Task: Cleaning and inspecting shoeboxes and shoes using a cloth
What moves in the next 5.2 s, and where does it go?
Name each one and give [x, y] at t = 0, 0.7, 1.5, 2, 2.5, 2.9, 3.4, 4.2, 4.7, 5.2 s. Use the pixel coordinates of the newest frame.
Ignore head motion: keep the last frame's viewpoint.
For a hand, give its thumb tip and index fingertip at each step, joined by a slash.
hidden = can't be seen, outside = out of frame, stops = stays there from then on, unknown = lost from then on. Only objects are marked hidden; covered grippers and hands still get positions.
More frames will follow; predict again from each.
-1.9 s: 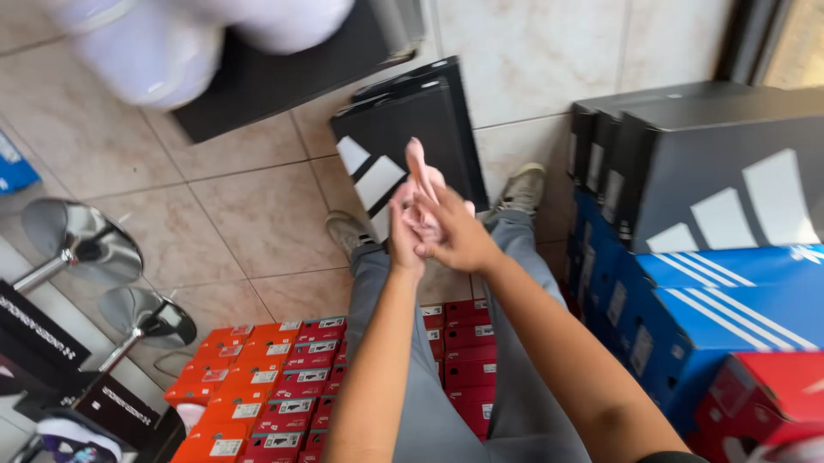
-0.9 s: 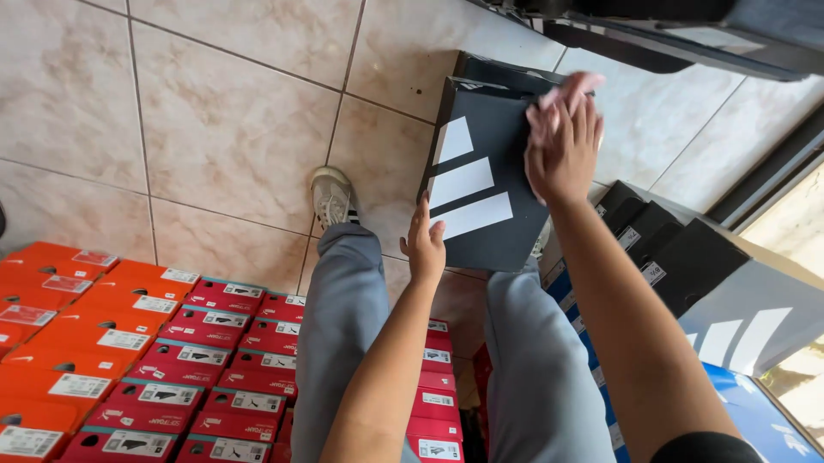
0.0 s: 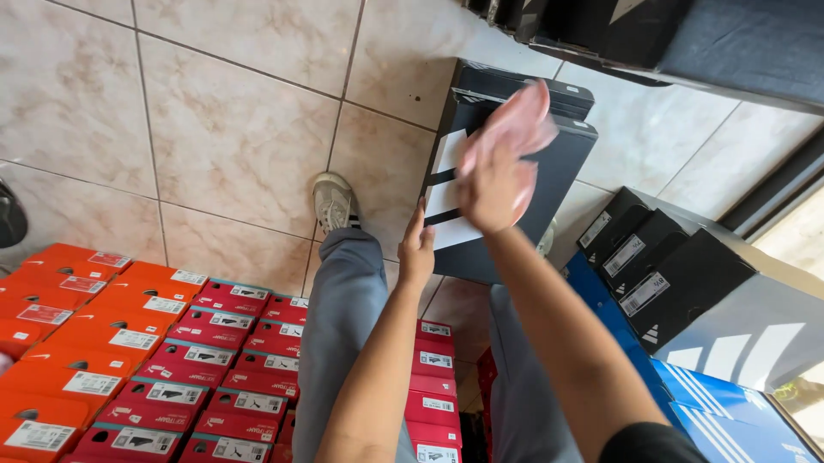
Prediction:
pink cloth: [512, 139] [472, 214] [563, 211] [517, 268] [456, 260] [450, 315] [413, 224] [412, 211] [417, 204] [429, 204]
left hand: [431, 227]/[422, 199] [424, 223]/[422, 198] [429, 224]/[423, 200] [435, 220]/[426, 191] [441, 219]/[433, 188] [431, 227]/[425, 198] [413, 216]/[409, 220] [420, 193]/[423, 188] [424, 196]/[429, 192] [414, 193]/[413, 192]
right hand: [463, 179]/[477, 141] [432, 253]/[429, 226] [523, 217]/[546, 199] [543, 226]/[532, 224] [466, 251]/[462, 249] [492, 273]/[484, 268] [510, 208]/[599, 195] [484, 216]/[571, 192] [487, 216]/[574, 193] [538, 235]/[584, 212]

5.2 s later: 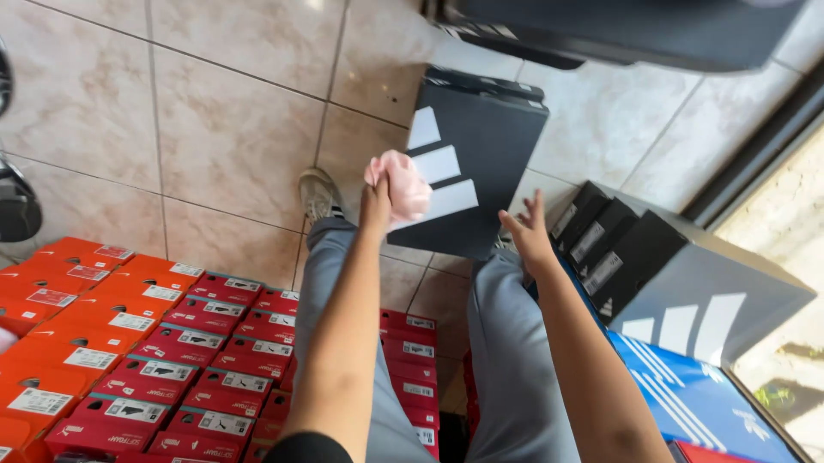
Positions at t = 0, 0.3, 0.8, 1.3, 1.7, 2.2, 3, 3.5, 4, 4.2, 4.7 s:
pink cloth: [402, 186] [419, 217] [587, 234] [601, 177] [574, 239] [589, 195] [581, 251] [564, 200] [389, 229] [343, 213] [401, 185]
black Adidas shoebox: [466, 167] [482, 185] [511, 192] [494, 174] [493, 189] [477, 191] [487, 188] [493, 176] [480, 178] [466, 176] [463, 165]
left hand: [386, 174]/[388, 177] [413, 184]/[410, 186] [590, 222]/[574, 194] [602, 195]/[615, 164] [600, 253]/[607, 229] [608, 204]/[625, 188] [598, 267]/[611, 250] [586, 210]/[590, 181] [393, 219]/[392, 229] [349, 199]/[344, 212] [415, 164]/[401, 162]
right hand: [498, 211]/[542, 192] [516, 219]/[534, 203] [602, 299]/[636, 257] [582, 296]/[600, 257] [582, 304]/[603, 264] [582, 305]/[599, 267] [587, 312]/[611, 272] [576, 313]/[607, 264] [457, 271]/[527, 231] [398, 220]/[462, 183] [441, 225]/[485, 220]

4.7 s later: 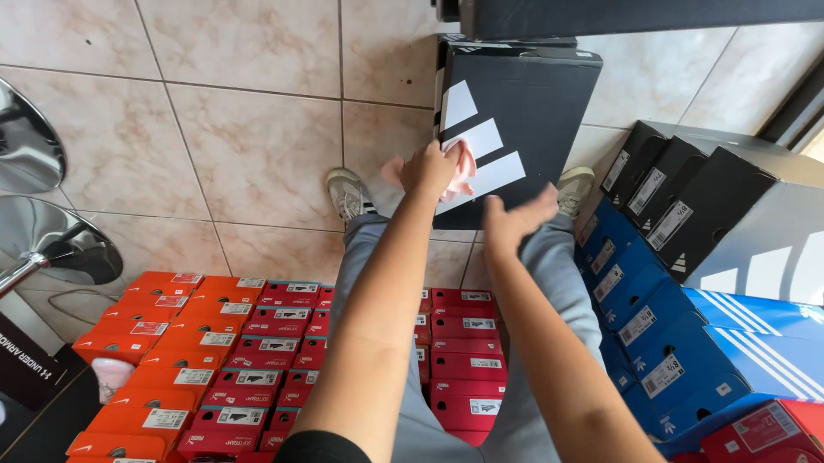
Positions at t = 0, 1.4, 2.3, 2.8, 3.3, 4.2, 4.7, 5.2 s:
pink cloth: [448, 170] [591, 341] [773, 321] [671, 305] [444, 245] [516, 196] [550, 119] [535, 153]
black Adidas shoebox: [512, 135] [735, 264] outside outside outside hidden hidden hidden
black Adidas shoebox: [515, 42] [515, 42] [515, 42] [515, 42] [515, 42] [508, 136] [514, 140] [507, 142]
left hand: [460, 146]/[443, 144] [612, 310]/[577, 297] [809, 300]/[750, 281] [679, 275]/[667, 265] [453, 219]/[450, 215] [491, 75]/[504, 40] [514, 52]/[521, 23] [510, 54]/[520, 26]
right hand: [495, 200]/[542, 188] outside outside outside [508, 287]/[528, 249] [483, 167]/[515, 170] [541, 101]/[576, 97] [537, 146]/[555, 141]

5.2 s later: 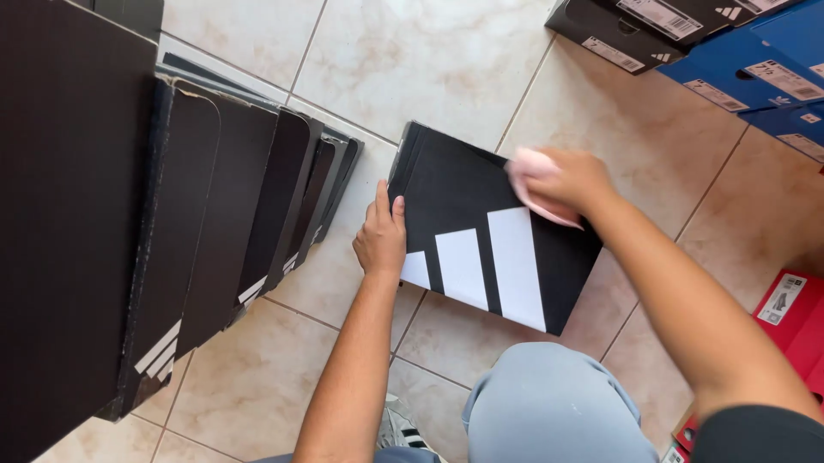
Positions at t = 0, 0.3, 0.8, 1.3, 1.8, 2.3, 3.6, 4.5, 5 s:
pink cloth: [536, 183] [569, 201] [576, 179] [621, 234] [565, 334] [639, 216] [655, 236] [590, 167] [606, 244]
black Adidas shoebox: [492, 229] [499, 228] [507, 228] [498, 233] [505, 232] [545, 207] [555, 213] [532, 220] [528, 202]
left hand: [399, 202]/[381, 184] [405, 205]/[390, 187] [412, 205]/[396, 186] [408, 208]/[394, 190] [410, 207]/[391, 194] [488, 201]/[462, 184] [541, 256]/[536, 242] [500, 220]/[493, 183] [527, 169]/[536, 131]
right hand: [523, 182]/[532, 152] [490, 225]/[513, 177] [501, 232]/[513, 171] [555, 271]/[589, 223] [548, 326]/[575, 302] [634, 205]/[653, 192] [657, 231]/[670, 217] [586, 163]/[585, 179] [611, 227]/[596, 215]

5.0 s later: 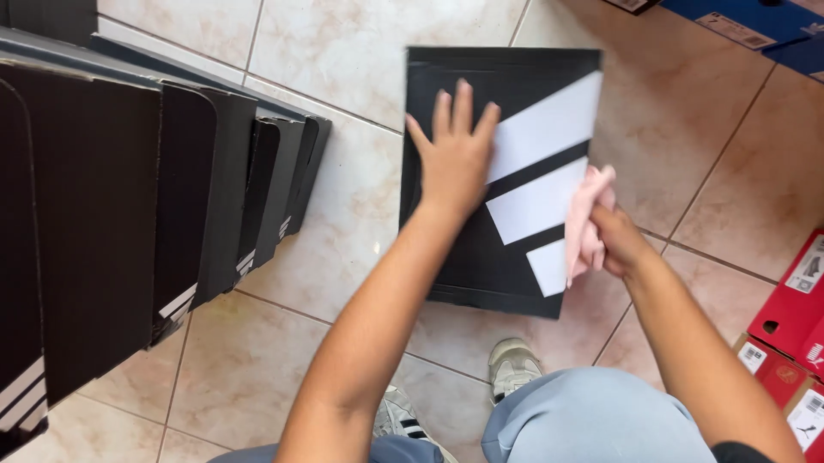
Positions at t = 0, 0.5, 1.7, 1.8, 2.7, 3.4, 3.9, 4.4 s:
pink cloth: [588, 221] [383, 206] [413, 222] [438, 139] [382, 186] [736, 287] [680, 267] [606, 322]
black Adidas shoebox: [500, 180] [511, 168] [499, 143] [497, 141] [503, 147] [636, 190] [587, 172] [555, 208]
left hand: [491, 144]/[495, 100] [370, 209]/[333, 69] [293, 188]/[275, 150] [296, 188]/[276, 150] [306, 192]/[284, 152] [656, 203]/[674, 126] [504, 210]/[459, 177] [473, 281]/[441, 230]
right hand: [592, 203]/[578, 190] [372, 287]/[370, 196] [422, 297]/[382, 238] [431, 235]/[405, 158] [390, 269]/[345, 197] [735, 282]/[713, 286] [679, 265]/[671, 253] [595, 322]/[593, 291]

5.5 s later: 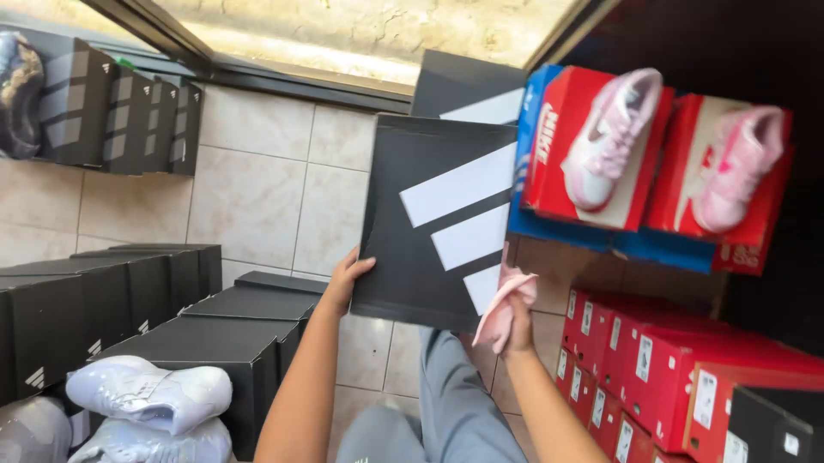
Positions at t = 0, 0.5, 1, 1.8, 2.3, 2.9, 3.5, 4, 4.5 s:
pink cloth: [503, 306] [457, 282] [457, 289] outside outside outside [666, 431] [561, 384] [573, 120]
black Adidas shoebox: [438, 221] [469, 137] [462, 119] stops
black Adidas shoebox: [779, 428] [779, 428] [779, 428] [779, 428] [792, 412] [790, 411] [535, 418] [463, 365] [450, 252]
left hand: [374, 266]/[369, 243] [401, 178]/[393, 159] [402, 169]/[381, 145] [659, 429]/[646, 402] [796, 410]/[740, 355] outside/[768, 413] outside outside [370, 440]/[317, 370]
right hand: [509, 295]/[509, 286] [475, 263]/[473, 266] [479, 271]/[468, 275] outside outside outside outside/[607, 413] [432, 462]/[448, 426] [559, 163]/[535, 68]

